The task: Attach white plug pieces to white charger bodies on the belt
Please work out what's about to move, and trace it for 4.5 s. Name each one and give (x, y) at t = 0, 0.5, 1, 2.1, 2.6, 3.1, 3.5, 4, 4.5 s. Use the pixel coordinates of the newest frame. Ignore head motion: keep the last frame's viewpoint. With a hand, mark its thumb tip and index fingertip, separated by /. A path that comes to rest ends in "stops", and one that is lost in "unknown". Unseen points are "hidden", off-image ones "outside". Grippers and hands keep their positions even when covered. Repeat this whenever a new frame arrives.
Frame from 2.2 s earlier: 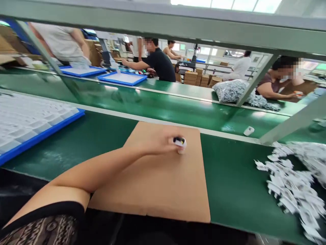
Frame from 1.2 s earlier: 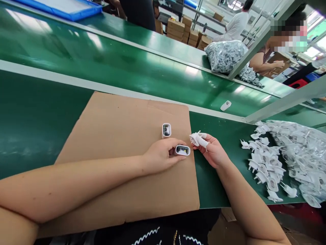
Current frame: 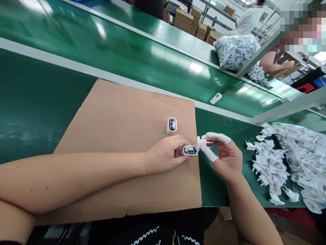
white charger body: (190, 150) (186, 151) (179, 151) (179, 151) (187, 165) (190, 178) (140, 71) (133, 68) (121, 61)
white charger body: (216, 99) (216, 99) (216, 99) (216, 99) (216, 99) (216, 99) (216, 99) (146, 72) (193, 145)
white two-pin plug piece: (201, 144) (191, 148) (174, 151) (178, 151) (192, 176) (198, 193) (138, 63) (131, 58) (118, 50)
left hand: (190, 157)/(191, 152) (189, 157)/(189, 153) (188, 156)/(185, 158) (189, 156)/(187, 156) (193, 161)/(186, 156) (190, 161)/(187, 156) (147, 77)/(141, 71) (149, 78)/(141, 61) (197, 152)/(200, 144)
right hand: (202, 146)/(207, 135) (199, 154)/(200, 145) (192, 149)/(189, 145) (190, 149)/(186, 145) (189, 150)/(186, 147) (192, 149)/(196, 130) (236, 141)/(241, 135) (222, 133)/(219, 124) (221, 137)/(219, 127)

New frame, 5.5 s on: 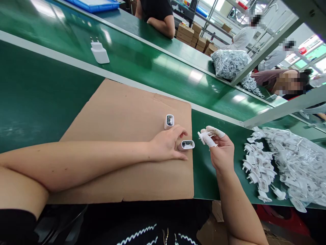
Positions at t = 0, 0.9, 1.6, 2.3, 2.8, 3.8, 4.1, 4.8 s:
white charger body: (187, 145) (184, 145) (182, 144) (178, 145) (177, 144) (191, 153) (175, 94) (110, 61)
white two-pin plug piece: (202, 137) (194, 138) (179, 144) (175, 144) (174, 143) (196, 152) (176, 87) (109, 53)
left hand: (186, 158)/(188, 136) (185, 155)/(190, 141) (186, 150)/(186, 150) (185, 150)/(183, 151) (185, 150)/(181, 151) (187, 153)/(192, 149) (176, 99)/(172, 93) (169, 111)/(175, 91)
right hand: (204, 135)/(207, 128) (200, 140)/(203, 133) (194, 143)/(189, 138) (193, 143)/(185, 139) (193, 143)/(185, 139) (209, 132)/(220, 115) (241, 140)/(253, 147) (218, 128)/(219, 122)

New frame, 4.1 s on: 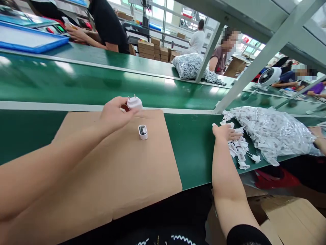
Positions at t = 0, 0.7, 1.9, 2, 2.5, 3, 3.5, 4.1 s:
white charger body: (134, 105) outside stops
white charger body: (143, 132) (143, 132) (150, 140) (148, 140) (145, 141) (143, 141) (145, 140) (114, 88)
white two-pin plug piece: (134, 100) outside stops
white two-pin plug piece: hidden (186, 121) (124, 140) (122, 141) (111, 144) (121, 141) (126, 140) (108, 82)
left hand: (142, 109)/(138, 105) (140, 121)/(141, 102) (156, 145)/(157, 144) (156, 144)/(157, 144) (156, 144)/(154, 145) (156, 145)/(154, 146) (159, 144)/(158, 142) (125, 95)/(123, 91)
right hand: (216, 125)/(227, 127) (188, 121)/(188, 116) (162, 135)/(161, 130) (160, 136)/(157, 130) (155, 136)/(149, 134) (156, 136)/(150, 134) (159, 136)/(153, 134) (156, 133)/(158, 123)

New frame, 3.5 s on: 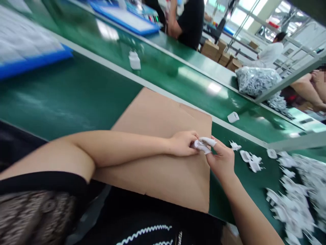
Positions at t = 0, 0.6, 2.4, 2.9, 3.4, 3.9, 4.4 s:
white charger body: (196, 144) (188, 84) (155, 69) stops
white charger body: (233, 117) (233, 117) (208, 100) (205, 145) (207, 145) (202, 142) (200, 142)
white two-pin plug piece: (199, 144) (192, 78) (155, 61) stops
white two-pin plug piece: (235, 146) (235, 146) (228, 140) (236, 144) (226, 140) (208, 139) (205, 139)
left hand: (199, 152)/(198, 149) (186, 90)/(186, 87) (209, 104)/(208, 100) (205, 151)/(203, 144) (203, 151)/(201, 148) stops
right hand: (205, 146)/(200, 140) (200, 139)/(204, 130) (226, 144)/(227, 142) (222, 142)/(224, 132) (219, 140)/(221, 133) (211, 145)/(206, 138) (212, 146)/(204, 138)

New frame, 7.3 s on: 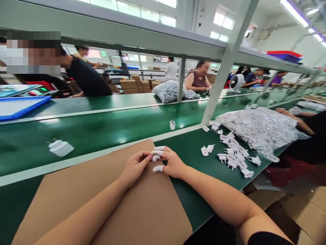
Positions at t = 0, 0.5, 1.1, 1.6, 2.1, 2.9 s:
white charger body: (172, 125) (172, 125) (157, 128) (148, 158) (131, 179) (132, 178)
white two-pin plug piece: (156, 157) (159, 149) (162, 151) (160, 151) (137, 174) (136, 174)
left hand: (153, 155)/(152, 157) (147, 155)/(148, 149) (164, 129)/(154, 128) (154, 158)/(154, 153) (153, 173)/(152, 171) (153, 173)/(153, 171)
right hand: (151, 171)/(149, 156) (160, 149)/(161, 146) (159, 150)/(160, 148) (159, 149)/(160, 144) (155, 166)/(144, 166) (153, 165)/(145, 166)

